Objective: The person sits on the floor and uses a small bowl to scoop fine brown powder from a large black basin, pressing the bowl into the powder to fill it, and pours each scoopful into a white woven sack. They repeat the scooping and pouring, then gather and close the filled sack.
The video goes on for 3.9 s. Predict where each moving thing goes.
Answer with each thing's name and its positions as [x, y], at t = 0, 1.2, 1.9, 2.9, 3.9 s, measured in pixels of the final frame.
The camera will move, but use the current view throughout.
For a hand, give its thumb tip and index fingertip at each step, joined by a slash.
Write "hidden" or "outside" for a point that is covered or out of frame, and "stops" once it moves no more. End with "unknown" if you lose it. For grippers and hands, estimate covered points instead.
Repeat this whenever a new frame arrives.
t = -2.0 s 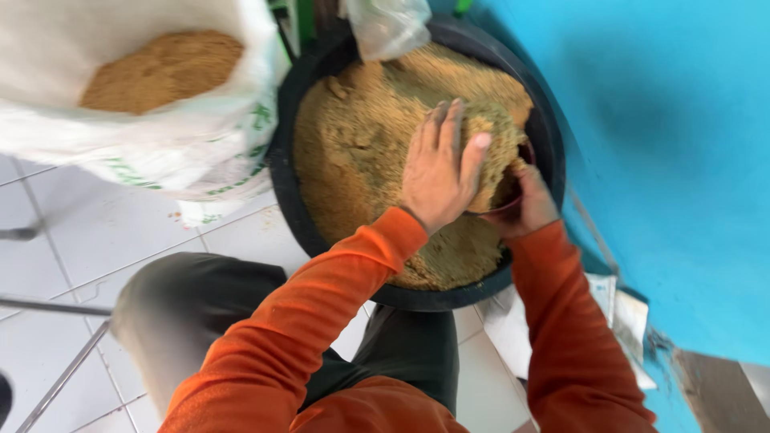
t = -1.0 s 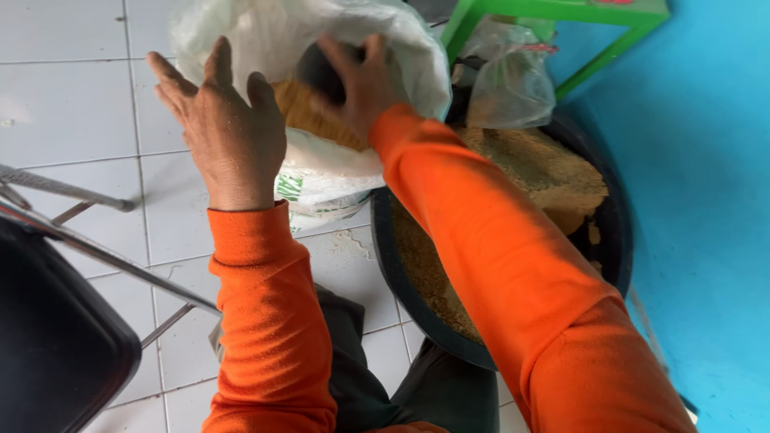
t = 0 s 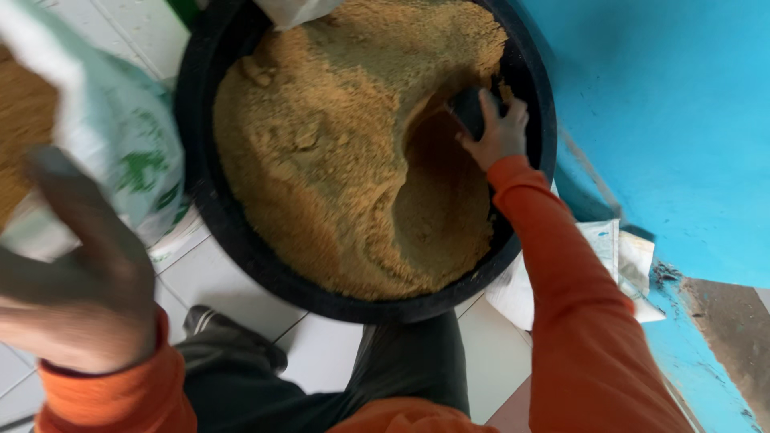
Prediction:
small dark bowl with red interior: [473, 111] [450, 124] [453, 127] [442, 201] [482, 181]
left hand: [103, 216]/[33, 174] [173, 192]/[123, 146] [277, 166]/[278, 103] [379, 203]/[394, 156] [372, 191]/[363, 148]
right hand: [458, 135]/[481, 82] [452, 144]/[422, 127] [456, 159]/[468, 108] [451, 194]/[441, 167] [524, 183]/[506, 168]

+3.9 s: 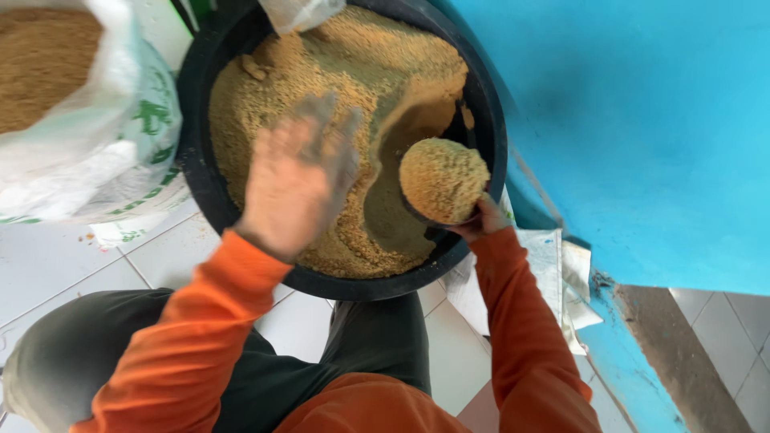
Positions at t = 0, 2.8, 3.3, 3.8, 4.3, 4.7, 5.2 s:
small dark bowl with red interior: [443, 186] [403, 206] [413, 216] [412, 211] [423, 142] outside outside
left hand: [342, 162]/[336, 123] [176, 181]/[58, 128] [150, 181]/[1, 120] unknown
right hand: [478, 188]/[464, 177] [406, 223]/[418, 190] [405, 203]/[399, 188] [436, 208]/[430, 193] [458, 145]/[440, 84] outside outside

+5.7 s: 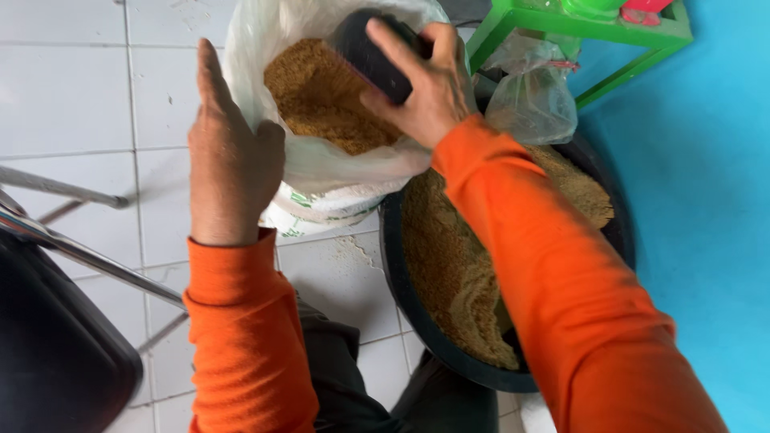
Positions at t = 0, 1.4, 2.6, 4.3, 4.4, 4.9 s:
small dark bowl with red interior: [375, 53] [564, 237] [515, 275] [559, 286] [569, 277] [570, 111]
left hand: [258, 128]/[188, 45] [428, 205]/[424, 185] [426, 208]/[420, 191] unknown
right hand: [369, 109]/[362, 43] [543, 246]/[541, 226] [517, 299]/[517, 264] [592, 300]/[577, 287] [600, 292]/[583, 278] [636, 122]/[594, 108]

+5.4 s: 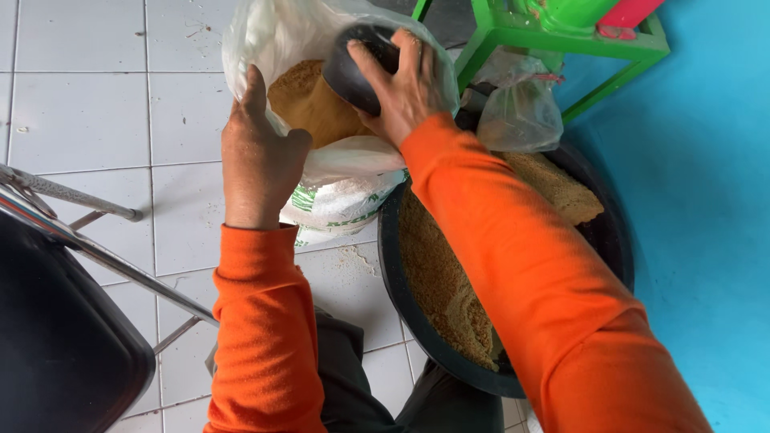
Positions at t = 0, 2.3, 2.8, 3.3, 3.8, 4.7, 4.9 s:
small dark bowl with red interior: [363, 66] [522, 249] [504, 287] [511, 279] [503, 316] [514, 316] [533, 312]
left hand: [293, 137]/[249, 67] [367, 207]/[371, 178] [463, 228]/[495, 211] [488, 241]/[525, 230] [482, 234]/[523, 224] unknown
right hand: [368, 101]/[357, 43] [516, 250]/[513, 228] [507, 308]/[517, 266] [516, 301]/[514, 269] [511, 330]/[506, 301] [539, 314]/[536, 296] [560, 316]/[556, 298]

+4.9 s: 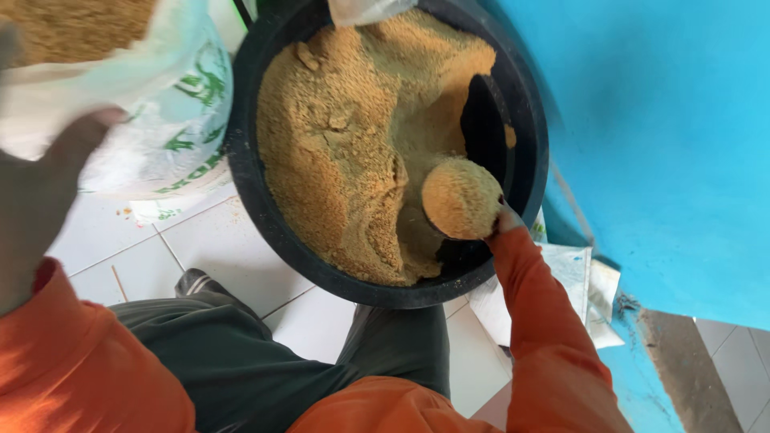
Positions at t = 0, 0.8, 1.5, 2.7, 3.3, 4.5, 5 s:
small dark bowl with red interior: [462, 202] outside outside outside [478, 148] [442, 214] [461, 200]
left hand: [118, 129]/[48, 80] outside outside outside [143, 64]/[136, 48] [243, 124]/[265, 77] unknown
right hand: [489, 199]/[483, 179] outside [131, 31]/outside outside [471, 167]/[501, 126] [446, 217]/[438, 193] [489, 203]/[482, 175]

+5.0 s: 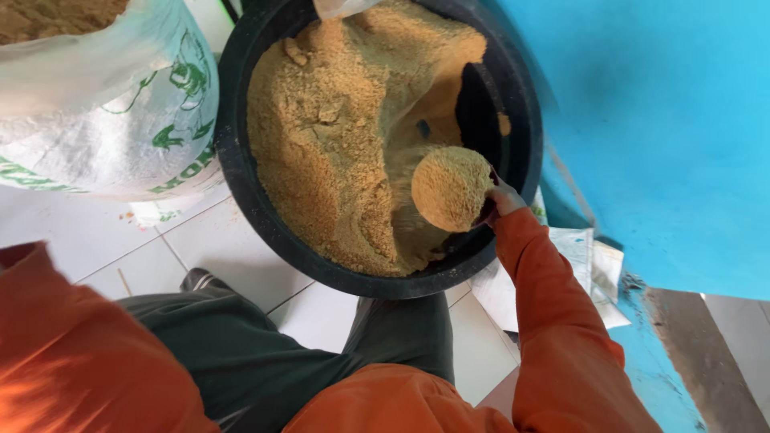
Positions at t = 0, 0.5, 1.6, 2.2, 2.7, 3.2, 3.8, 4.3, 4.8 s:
small dark bowl with red interior: [455, 189] [483, 136] outside outside [445, 81] [408, 151] [428, 110] [435, 187] [440, 211]
right hand: [483, 190]/[475, 163] [516, 134]/[499, 116] outside outside [437, 119]/[439, 75] [421, 163]/[404, 133] [434, 120]/[414, 101] [444, 204]/[434, 175] [427, 209]/[412, 197]

